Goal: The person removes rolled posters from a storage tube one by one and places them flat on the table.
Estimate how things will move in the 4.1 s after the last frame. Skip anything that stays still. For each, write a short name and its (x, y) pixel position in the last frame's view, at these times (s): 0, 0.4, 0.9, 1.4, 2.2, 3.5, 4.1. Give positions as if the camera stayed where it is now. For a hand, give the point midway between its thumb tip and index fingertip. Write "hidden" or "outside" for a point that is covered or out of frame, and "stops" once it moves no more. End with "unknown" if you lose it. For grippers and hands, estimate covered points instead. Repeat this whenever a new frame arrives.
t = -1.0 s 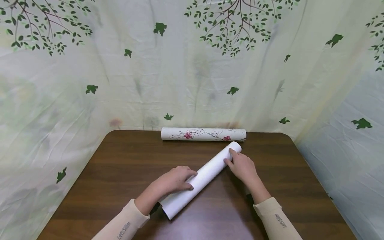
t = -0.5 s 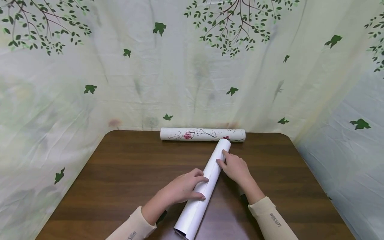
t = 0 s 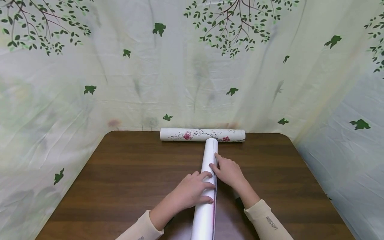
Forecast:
left hand: (209, 194) (212, 195) (212, 186) (206, 182) (200, 181) (196, 184) (188, 182)
right hand: (208, 159) (208, 161) (208, 171) (212, 170) (220, 169) (224, 168) (226, 167)

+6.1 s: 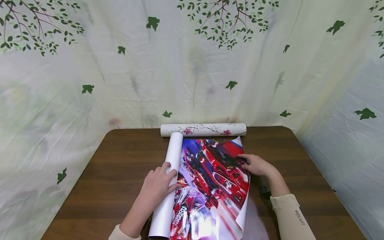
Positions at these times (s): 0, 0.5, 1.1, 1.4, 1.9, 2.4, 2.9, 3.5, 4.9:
racing poster with white back: (203, 185) (202, 185) (199, 185) (199, 185) (197, 185) (197, 186) (198, 185) (198, 184) (195, 182)
left hand: (172, 180) (171, 180) (166, 182) (164, 182) (162, 180) (162, 183) (157, 182) (153, 181) (128, 170)
right hand: (233, 162) (233, 162) (234, 162) (235, 162) (236, 161) (237, 161) (241, 160) (245, 159) (250, 156)

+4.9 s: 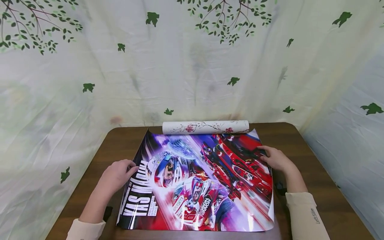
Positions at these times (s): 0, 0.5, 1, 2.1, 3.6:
left hand: (131, 169) (131, 171) (131, 169) (123, 164) unknown
right hand: (253, 153) (260, 158) (263, 164) (272, 162) unknown

